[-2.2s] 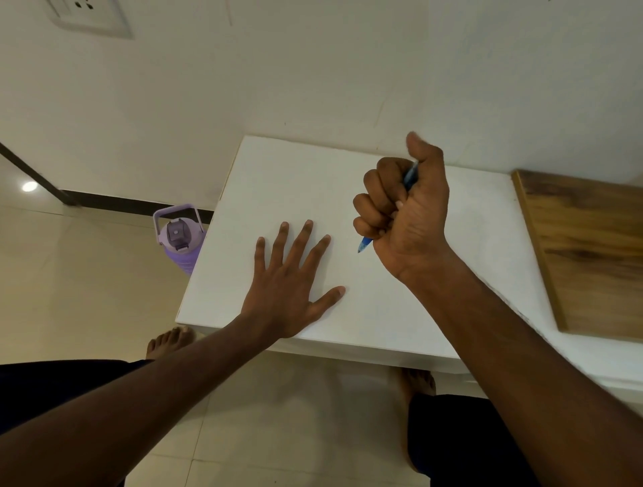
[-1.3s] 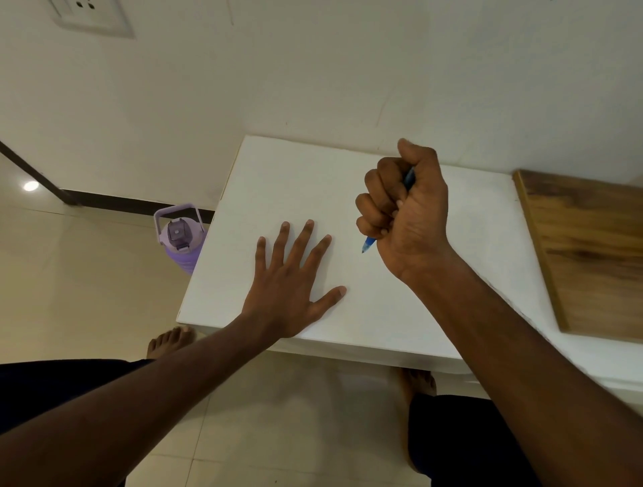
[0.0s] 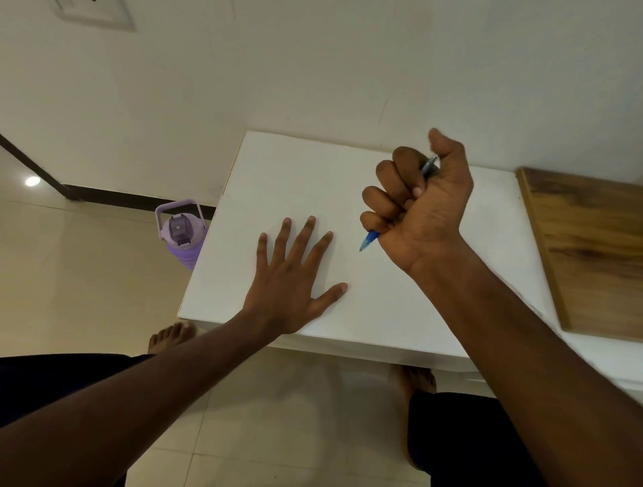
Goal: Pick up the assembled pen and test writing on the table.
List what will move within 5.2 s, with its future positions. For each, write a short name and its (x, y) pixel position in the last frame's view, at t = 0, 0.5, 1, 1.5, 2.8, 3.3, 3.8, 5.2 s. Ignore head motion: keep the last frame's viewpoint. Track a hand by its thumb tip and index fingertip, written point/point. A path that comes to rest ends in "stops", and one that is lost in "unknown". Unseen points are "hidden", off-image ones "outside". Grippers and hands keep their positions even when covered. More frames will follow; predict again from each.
blue pen: (399, 203) (412, 195) (407, 196) (402, 197) (402, 196) (401, 196) (399, 199) (397, 201)
right hand: (425, 138)/(421, 193) (447, 135)/(435, 186) (439, 136)/(427, 186) (429, 140)/(422, 186) (435, 138)/(419, 187) (436, 139)/(421, 188) (429, 144)/(418, 188) (420, 146)/(415, 188)

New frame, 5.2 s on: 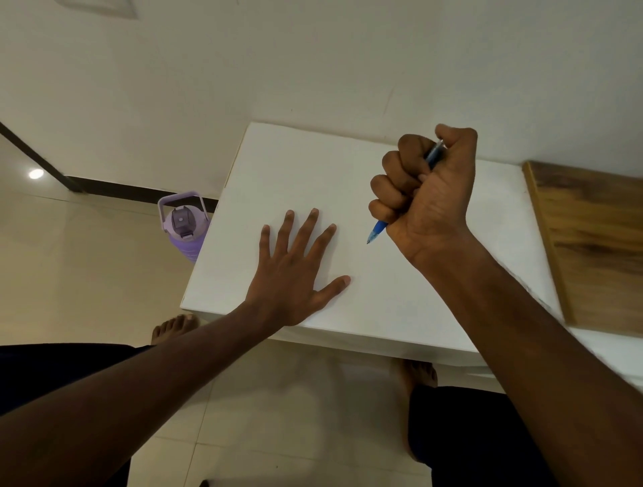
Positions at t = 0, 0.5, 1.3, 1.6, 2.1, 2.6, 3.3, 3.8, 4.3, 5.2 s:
blue pen: (406, 191) (407, 193) (409, 191) (411, 190) (421, 183) (417, 190) (416, 191) (372, 226) (360, 231) (353, 240)
teal pen: hidden hidden hidden hidden hidden hidden hidden (431, 233) (432, 243) (433, 256)
left hand: (346, 277)/(330, 224) (345, 276)/(329, 224) (345, 278)/(329, 225) (345, 277)/(329, 224) (327, 222)/(338, 227) (294, 215)/(372, 236) (309, 212)/(379, 235) (371, 239)/(365, 248) (353, 244)/(338, 245) (366, 254)/(355, 249)
right hand: (430, 134)/(425, 177) (428, 137)/(427, 178) (431, 136)/(431, 177) (436, 134)/(435, 177) (470, 128)/(443, 169) (445, 160)/(436, 163) (442, 156)/(433, 164) (374, 178)/(365, 191) (347, 225)/(367, 231) (420, 243)/(437, 235)

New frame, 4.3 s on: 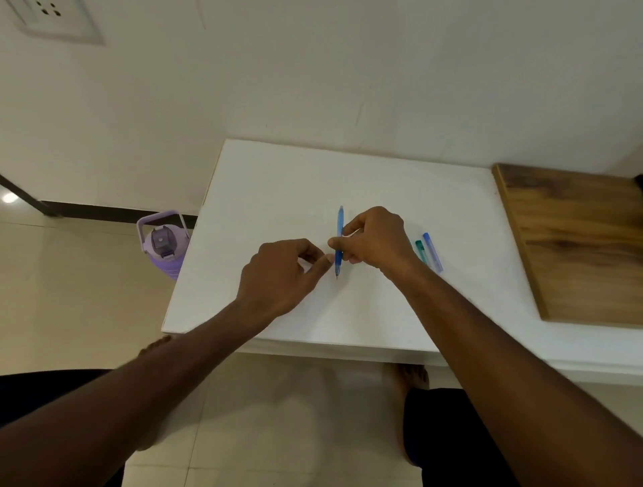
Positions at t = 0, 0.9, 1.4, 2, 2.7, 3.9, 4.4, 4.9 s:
teal pen: (409, 250) (413, 261) (311, 245) (261, 185) (285, 200) (301, 208) stops
left hand: (333, 256)/(320, 256) (345, 265)/(335, 260) (318, 202)/(336, 217) (234, 122)/(244, 183) (262, 117)/(270, 191) (302, 143)/(300, 200) stops
right hand: (327, 236)/(347, 241) (400, 249)/(416, 241) (321, 229)/(332, 232) (344, 252)/(355, 218) stops

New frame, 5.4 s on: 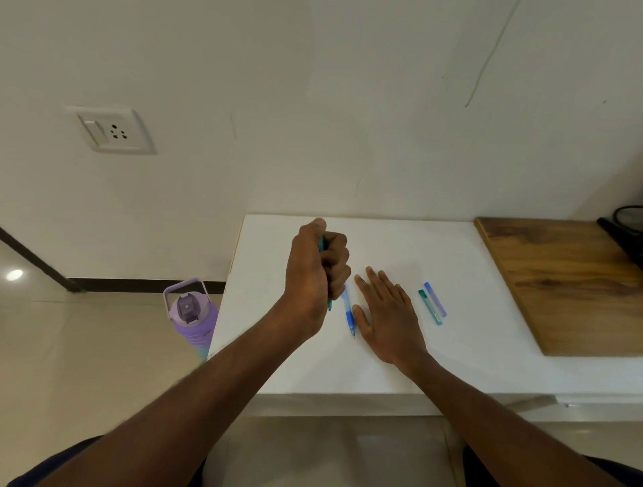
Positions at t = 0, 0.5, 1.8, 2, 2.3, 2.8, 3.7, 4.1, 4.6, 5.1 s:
teal pen: (325, 271) (328, 270) (340, 262) (344, 263) (334, 261) (327, 269) (306, 258) (304, 258) (343, 283) (373, 298)
left hand: (317, 223)/(323, 265) (322, 222)/(329, 266) (340, 221)/(339, 272) (342, 218)/(341, 272) (329, 222)/(333, 268) (318, 217)/(327, 263) (277, 214)/(297, 250) (276, 216)/(296, 250) (327, 224)/(345, 258) (345, 255)/(329, 251)
right hand: (354, 304)/(361, 276) (353, 304)/(361, 276) (353, 305)/(361, 277) (353, 304)/(361, 276) (354, 304)/(361, 274) (353, 303)/(361, 274) (379, 302)/(337, 297) (380, 299)/(335, 300) (352, 278)/(342, 281) (368, 301)/(376, 298)

